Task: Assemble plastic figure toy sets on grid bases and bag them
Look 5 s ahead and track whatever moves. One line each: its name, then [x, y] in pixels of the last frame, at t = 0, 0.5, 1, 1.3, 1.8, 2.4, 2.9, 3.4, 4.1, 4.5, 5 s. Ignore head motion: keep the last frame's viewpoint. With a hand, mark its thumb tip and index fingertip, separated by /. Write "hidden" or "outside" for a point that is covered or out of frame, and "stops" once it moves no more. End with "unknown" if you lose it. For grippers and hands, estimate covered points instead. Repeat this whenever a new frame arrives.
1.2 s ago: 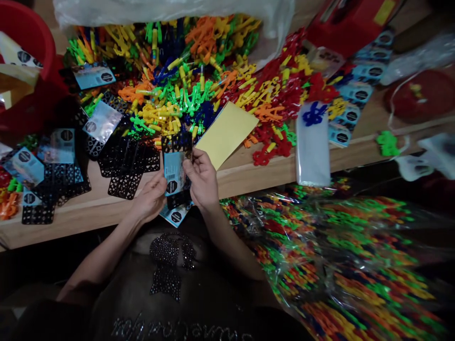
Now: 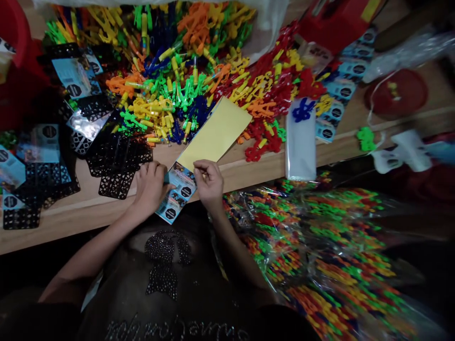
yellow sticker backing sheet: [203, 156] [200, 155] [203, 156] [204, 157] [210, 157] [207, 158] [209, 157] [193, 161] stops
blue label sticker: [183, 179] [185, 179] [185, 182] [184, 183] [187, 185] [182, 185] [183, 186] [168, 182] [144, 175] [141, 171] [144, 168]
black plastic grid base: [117, 178] [117, 178] [117, 178] [117, 178] [117, 178] [117, 178] [117, 178] [117, 178] [115, 172] [137, 187] [142, 184]
left hand: [172, 184]/[168, 172] [179, 183]/[179, 166] [180, 173]/[183, 167] [181, 161]/[179, 162] [186, 178]/[186, 175] [184, 167]/[178, 176] [188, 166]/[182, 173] [173, 163]/[175, 166] [126, 173]/[106, 153] [122, 167]/[138, 164] [127, 167]/[148, 169]
right hand: [196, 169]/[194, 165] [191, 169]/[189, 166] [193, 169]/[188, 166] [194, 169]/[188, 166] [188, 170]/[184, 166] [186, 172]/[181, 175] [191, 176]/[184, 179] unknown

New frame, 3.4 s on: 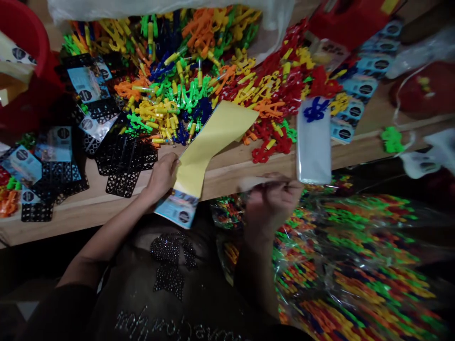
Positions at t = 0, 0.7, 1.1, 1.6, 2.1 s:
blue label sticker: [171, 181] [148, 174] [145, 169] [148, 167] [146, 173]
black plastic grid base: [124, 177] [121, 170] [140, 185] [145, 182] [150, 179]
left hand: [177, 163]/[179, 166] [131, 171]/[114, 152] [127, 165]/[143, 163] [132, 165]/[151, 168] [140, 186]/[151, 170]

